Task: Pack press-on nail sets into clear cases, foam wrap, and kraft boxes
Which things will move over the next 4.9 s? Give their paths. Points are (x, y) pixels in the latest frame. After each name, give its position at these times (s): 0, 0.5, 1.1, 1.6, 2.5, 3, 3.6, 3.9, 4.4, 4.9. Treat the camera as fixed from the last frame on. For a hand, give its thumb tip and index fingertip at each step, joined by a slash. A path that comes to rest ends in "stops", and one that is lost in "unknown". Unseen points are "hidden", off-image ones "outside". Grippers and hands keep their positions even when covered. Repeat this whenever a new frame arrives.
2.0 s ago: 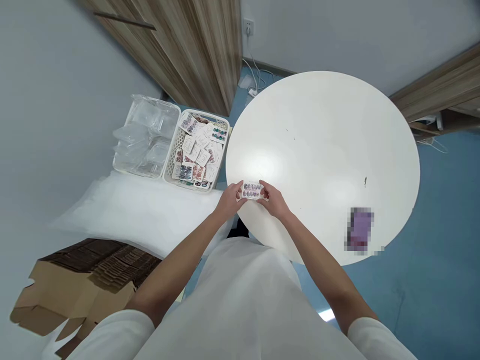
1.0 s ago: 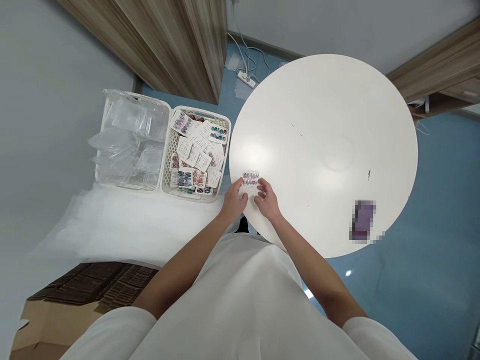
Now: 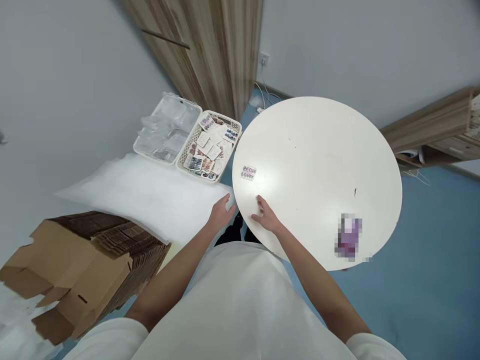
clear hinged plastic case: hidden hidden hidden hidden (167, 147) (178, 180) (248, 254) (290, 254) (329, 238) (324, 229)
left hand: (235, 205)/(231, 193) (210, 227)/(206, 213) (171, 221)/(171, 206) (173, 165)/(171, 156) (171, 151)/(166, 144) (167, 192)/(167, 182) (237, 266)/(240, 250) (277, 258)/(275, 241) (320, 236)/(317, 231) (318, 232)/(308, 214)
right hand: (253, 214)/(259, 194) (241, 217)/(244, 199) (195, 204)/(197, 193) (183, 152)/(182, 145) (173, 147)/(169, 143) (181, 189)/(194, 169) (265, 265)/(266, 251) (305, 264)/(303, 250) (339, 248)/(336, 237) (338, 240)/(335, 231)

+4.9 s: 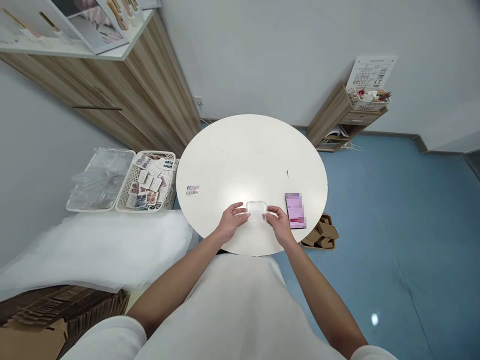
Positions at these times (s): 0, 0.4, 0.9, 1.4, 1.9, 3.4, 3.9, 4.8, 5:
clear hinged plastic case: (257, 211) (256, 215) (256, 215) (263, 219) (265, 219) (256, 215) (257, 207) (254, 204) (255, 203)
left hand: (249, 215)/(243, 205) (250, 218)/(249, 210) (252, 228)/(250, 205) (261, 235)/(261, 208) (265, 235)/(263, 209) (252, 223)/(247, 218) (252, 219)/(247, 214) (250, 224)/(246, 216) (246, 229)/(243, 219)
right hand: (267, 214)/(267, 210) (266, 218)/(269, 217) (261, 233)/(258, 219) (267, 234)/(265, 219) (269, 231)/(271, 218) (263, 228)/(263, 218) (262, 223)/(264, 212) (260, 221)/(261, 211) (258, 221)/(262, 210)

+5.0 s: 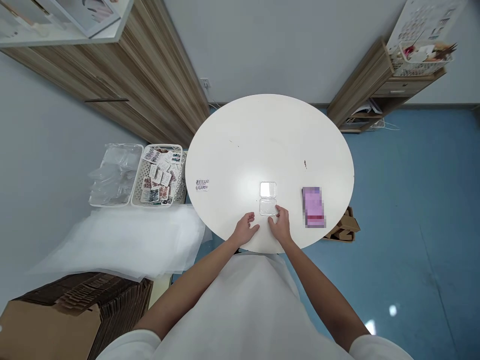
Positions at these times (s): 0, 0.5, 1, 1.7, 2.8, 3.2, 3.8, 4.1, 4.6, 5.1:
white card of purple press-on nails: (202, 184) (202, 184) (203, 186) (205, 185) (260, 207) (268, 206) (268, 207) (269, 207) (269, 213) (273, 223)
clear hinged plastic case: (268, 199) (267, 199) (267, 199) (267, 199) (267, 199) (267, 199) (268, 200) (268, 200) (269, 207) (273, 215)
left hand: (259, 227)/(255, 215) (199, 209)/(201, 199) (199, 193)/(200, 176) (199, 193)/(201, 179) (250, 216)/(256, 198) (261, 216)/(264, 200) (261, 217)/(264, 201) (261, 219)/(261, 200) (261, 213)/(260, 207) (265, 222)/(264, 215)
right hand: (271, 218)/(276, 206) (232, 212)/(236, 197) (209, 193)/(212, 179) (209, 192)/(212, 179) (265, 215)/(264, 198) (275, 214)/(272, 199) (274, 216)/(273, 201) (275, 216)/(274, 199) (279, 217)/(276, 204) (284, 215)/(280, 205)

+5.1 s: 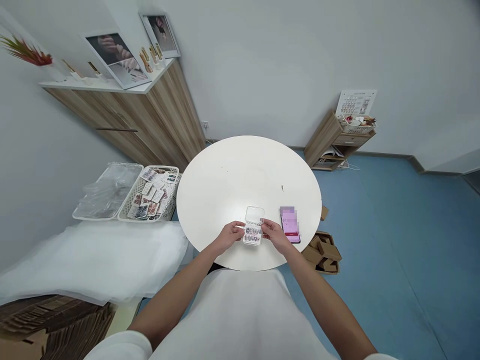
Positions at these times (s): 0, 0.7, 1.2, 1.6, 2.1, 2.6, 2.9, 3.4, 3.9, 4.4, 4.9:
white card of purple press-on nails: (253, 234) (257, 231) (253, 227) (252, 232) (236, 232) (204, 219) (192, 209) (192, 203) stops
clear hinged plastic case: (253, 227) (257, 230) (253, 227) (253, 231) (236, 231) (204, 219) (192, 209) (192, 203) stops
left hand: (246, 232)/(246, 228) (248, 228)/(249, 224) (250, 235)/(245, 224) (249, 239)/(247, 238) (230, 238)/(227, 227) (199, 227)/(197, 214) (189, 219)/(186, 207) (189, 213)/(187, 201) (189, 214)/(185, 201) (173, 256)/(166, 243) (149, 276)/(143, 266)
right hand: (262, 226)/(260, 220) (269, 224)/(264, 221) (263, 231)/(264, 223) (260, 236)/(261, 232) (242, 244)/(239, 230) (209, 229)/(206, 217) (197, 220)/(194, 209) (197, 208)/(196, 200) (194, 211)/(197, 200) (183, 234)/(177, 231) (144, 259)/(145, 254)

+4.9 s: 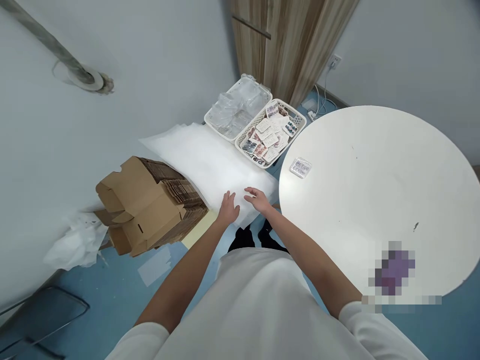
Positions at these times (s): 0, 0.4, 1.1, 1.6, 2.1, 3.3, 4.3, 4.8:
white card of purple press-on nails: (301, 168) (301, 168) (301, 168) (301, 168) (301, 168) (301, 168) (305, 158) (333, 223)
clear hinged plastic case: (301, 168) (301, 168) (301, 168) (301, 168) (301, 168) (301, 168) (305, 158) (333, 223)
white foam wrap sheet: (210, 170) (207, 165) (213, 172) (273, 202) (319, 229) (319, 219) (305, 211) (314, 214)
left hand: (238, 208)/(235, 195) (235, 208)/(232, 197) (253, 204)/(244, 187) (299, 220)/(295, 200) (315, 219)/(307, 206) (306, 201)/(308, 186) (304, 166)/(305, 149) (328, 232)/(339, 214)
right hand: (245, 197)/(243, 191) (234, 188)/(237, 182) (272, 195)/(266, 181) (348, 220)/(342, 212) (367, 240)/(367, 232) (326, 227)/(340, 217) (321, 221)/(342, 210) (336, 225)/(345, 212)

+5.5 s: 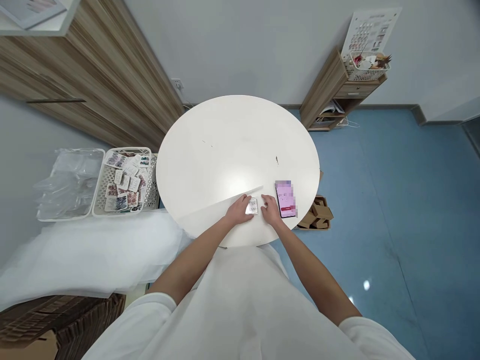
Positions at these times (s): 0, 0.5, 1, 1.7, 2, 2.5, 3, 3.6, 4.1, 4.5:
white foam wrap sheet: (225, 219) (225, 219) (225, 218) (230, 214) (225, 217) (217, 216) (216, 214) (228, 214) (225, 219) (220, 216)
left hand: (253, 216)/(253, 199) (257, 216)/(254, 197) (256, 217)/(253, 197) (215, 200)/(215, 193) (207, 209)/(207, 201) (204, 204)/(203, 196) (223, 223)/(232, 212) (232, 220)/(234, 208) (223, 212)/(226, 209) (217, 216)/(217, 208)
right hand: (264, 207)/(262, 196) (259, 205)/(267, 196) (258, 206)/(269, 197) (261, 209)/(265, 207) (253, 211)/(256, 208) (234, 216)/(234, 207) (234, 219)/(234, 206) (241, 215)/(247, 205) (224, 214)/(233, 203) (224, 216)/(225, 207)

